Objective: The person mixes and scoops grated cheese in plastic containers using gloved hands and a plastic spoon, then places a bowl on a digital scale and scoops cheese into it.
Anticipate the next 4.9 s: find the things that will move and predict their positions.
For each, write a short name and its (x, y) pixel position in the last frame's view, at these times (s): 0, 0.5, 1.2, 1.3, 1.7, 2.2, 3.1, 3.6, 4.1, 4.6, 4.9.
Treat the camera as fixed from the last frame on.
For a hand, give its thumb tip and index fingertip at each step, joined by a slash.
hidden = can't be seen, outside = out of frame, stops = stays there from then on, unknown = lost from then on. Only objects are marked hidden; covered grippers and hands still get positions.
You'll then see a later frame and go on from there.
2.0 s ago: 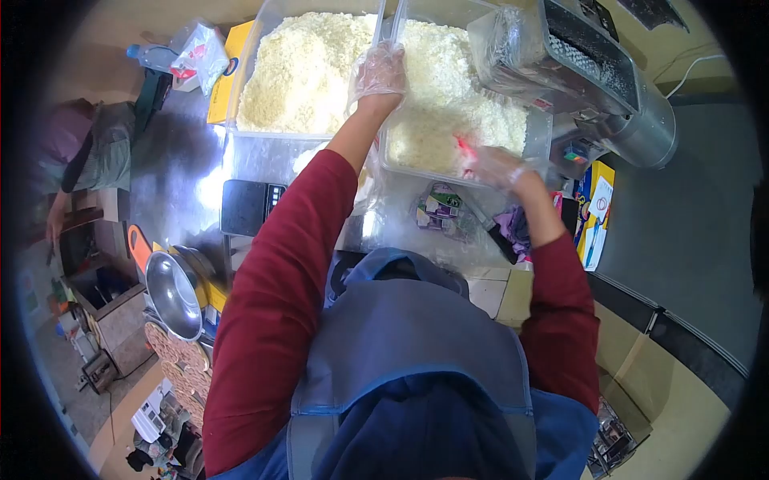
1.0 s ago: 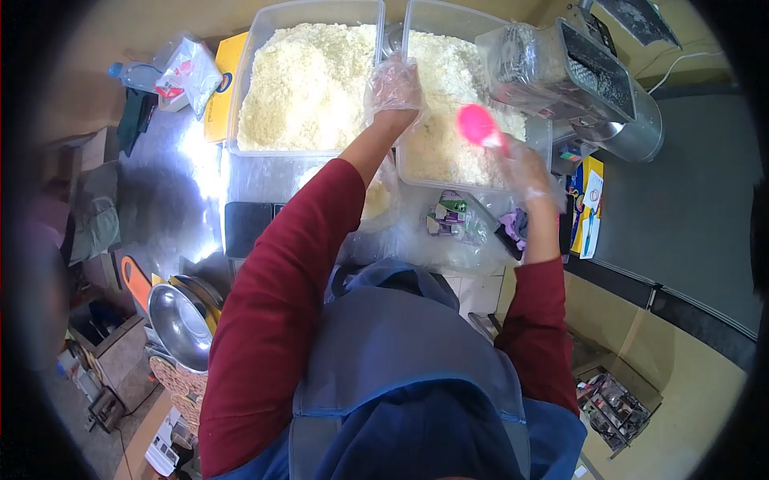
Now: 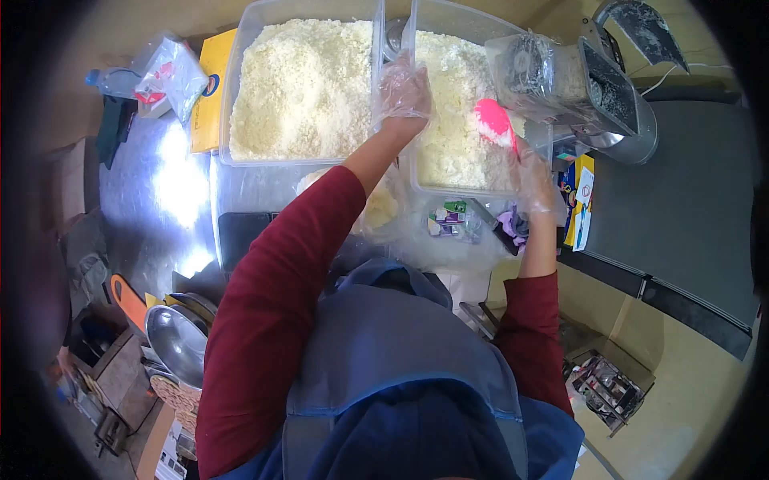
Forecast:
pink plastic spoon: (500, 130) (468, 167) (468, 138) (498, 135) (517, 138) (519, 140) (508, 112) (523, 126) (520, 121) (497, 108) (514, 133)
left hand: (422, 70)/(406, 52) (421, 68)/(405, 52) (424, 69)/(408, 51) (423, 70)/(407, 50) (451, 113)/(444, 107) (452, 124)/(450, 120) (418, 87)/(409, 69) (421, 86)/(406, 70) (420, 89)/(404, 69) (421, 85)/(404, 67) (427, 83)/(415, 57)
right hand: (498, 144)/(502, 144) (495, 169)/(489, 158) (497, 150)/(497, 138) (506, 155)/(509, 143) (526, 156)/(529, 140) (526, 160)/(528, 143) (506, 120)/(508, 107) (516, 143)/(520, 142) (505, 126)/(510, 113) (499, 126)/(506, 109) (523, 158)/(528, 137)

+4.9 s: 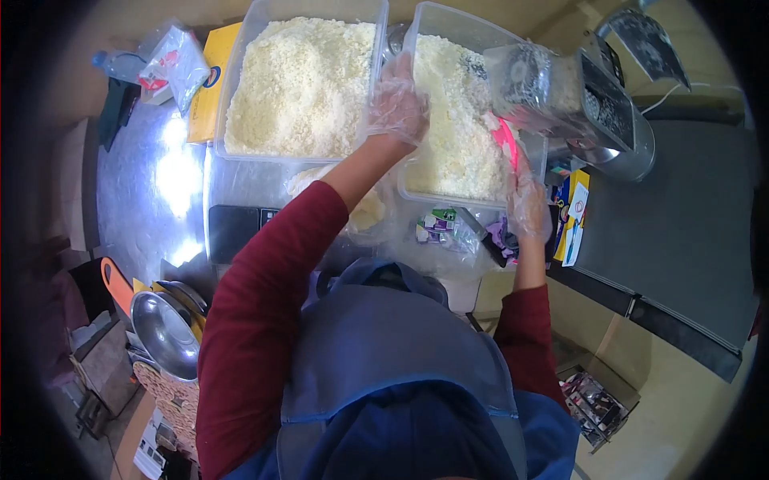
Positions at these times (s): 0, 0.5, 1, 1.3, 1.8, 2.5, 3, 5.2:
pink plastic spoon: (507, 143) (509, 146) (509, 148) (509, 148) (507, 147) (508, 147) (446, 132) (476, 115)
left hand: (422, 88)/(413, 61) (452, 161)/(450, 160) (453, 157)/(458, 155) (452, 157)/(453, 153) (455, 168)/(451, 164) (464, 152)/(473, 149) (424, 93)/(434, 77) (409, 94)/(420, 60)
right hand: (515, 168)/(521, 148) (515, 168)/(518, 152) (514, 169)/(519, 152) (514, 170)/(518, 153) (513, 170)/(517, 152) (512, 167)/(517, 150) (473, 151)/(473, 147) (478, 127)/(478, 115)

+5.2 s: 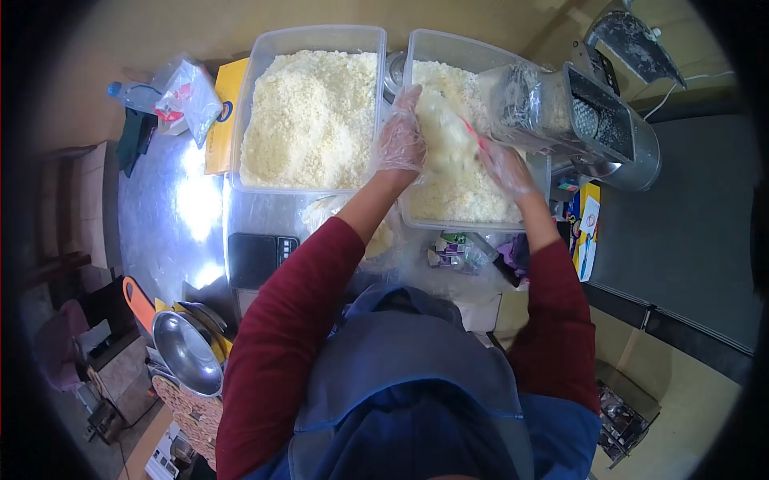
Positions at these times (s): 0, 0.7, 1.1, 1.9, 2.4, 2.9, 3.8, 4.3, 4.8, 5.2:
pink plastic spoon: (478, 138) (515, 159) (492, 194) (497, 161) (500, 164) (499, 165) (500, 165) (500, 164) (499, 166) (501, 172)
left hand: (409, 124)/(417, 90) (413, 127)/(418, 89) (412, 127)/(418, 90) (466, 167)/(463, 155) (462, 142)/(456, 134) (460, 165)/(456, 157) (479, 180)/(476, 174) (473, 175)/(470, 171) (428, 216)/(427, 201) (371, 190)/(369, 172)
right hand: (480, 151)/(480, 138) (509, 177)/(513, 177) (505, 214)/(508, 205) (507, 188)/(508, 175) (509, 190)/(510, 178) (509, 191)/(509, 178) (511, 190)/(511, 177) (510, 191)/(510, 179) (509, 191)/(509, 178) (514, 197)/(514, 188)

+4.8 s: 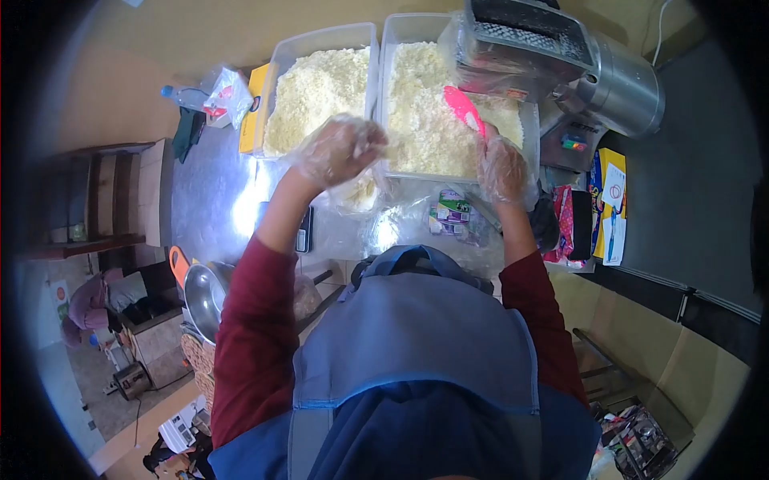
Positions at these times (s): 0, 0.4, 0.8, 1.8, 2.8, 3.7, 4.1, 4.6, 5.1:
pink plastic spoon: (469, 114) (464, 116) (481, 115) (454, 85) (454, 51) (451, 72) (449, 91) (447, 89) (456, 87)
left hand: (380, 153)/(380, 141) (335, 137)/(338, 126) (401, 78)/(390, 71) (388, 73)/(386, 66) (390, 77)/(382, 66) (390, 77)/(381, 63) (392, 79)/(383, 68) stops
right hand: (482, 137)/(485, 127) (481, 138)/(484, 132) (487, 129)/(496, 124) (457, 98)/(470, 101) (455, 88)/(450, 89) (463, 95)/(472, 80) (455, 99)/(463, 95) (455, 111)/(460, 100) (460, 103)/(479, 105)

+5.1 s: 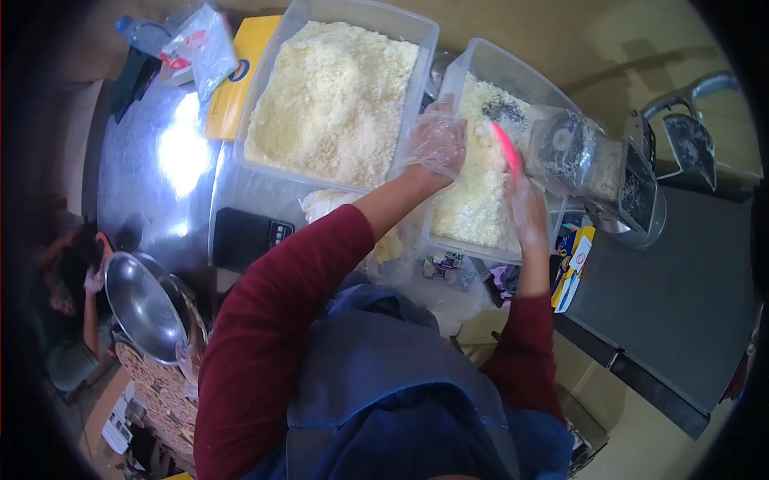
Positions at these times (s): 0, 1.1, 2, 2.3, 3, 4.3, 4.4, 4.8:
pink plastic spoon: (508, 151) (496, 250) (504, 230) (508, 210) (378, 181) (312, 88) (271, 88) (317, 54)
red and black bowl: hidden (109, 230) (139, 182) (188, 223) (229, 244) (152, 159) stops
left hand: (461, 125)/(451, 102) (228, 113)/(229, 101) (154, 190)/(157, 181) (179, 227)/(186, 228) (208, 242)/(215, 243) (172, 143)/(177, 134) (188, 124)/(189, 118) (162, 147)/(173, 139)
right hand: (512, 177)/(519, 176) (498, 282)/(529, 257) (495, 264)/(507, 247) (489, 249)/(507, 226) (390, 223)/(401, 192) (324, 111)/(331, 110) (285, 125)/(295, 107) (331, 70)/(340, 58)

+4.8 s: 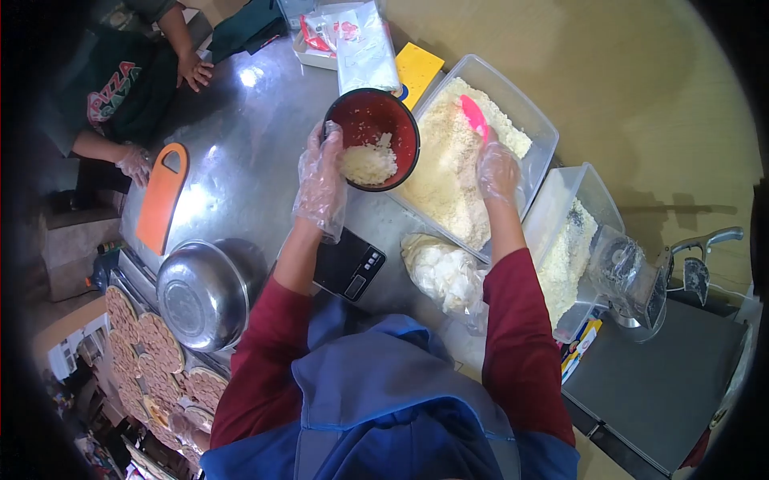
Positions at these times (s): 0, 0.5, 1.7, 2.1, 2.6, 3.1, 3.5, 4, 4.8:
pink plastic spoon: (478, 121) (448, 148) (452, 161) (478, 149) (463, 158) (457, 166) (488, 150) (476, 153) (468, 219)
red and black bowl: (371, 139) (373, 129) (359, 133) (435, 149) (361, 137) (391, 134) (463, 155) (438, 167) (336, 252)
left hand: (340, 129)/(332, 124) (347, 119)/(332, 113) (344, 129)/(320, 114) (422, 128)/(394, 110) (317, 128)/(313, 124) (345, 120)/(327, 117) (407, 126)/(409, 127) (382, 135)/(399, 137) (298, 235)/(291, 228)
right hand: (487, 143)/(493, 134) (464, 168)/(456, 171) (468, 172)/(473, 189) (488, 188)/(494, 156) (474, 179)/(474, 174) (468, 187)/(465, 194) (497, 198)/(511, 159) (499, 199)/(511, 159) (479, 261)/(483, 224)

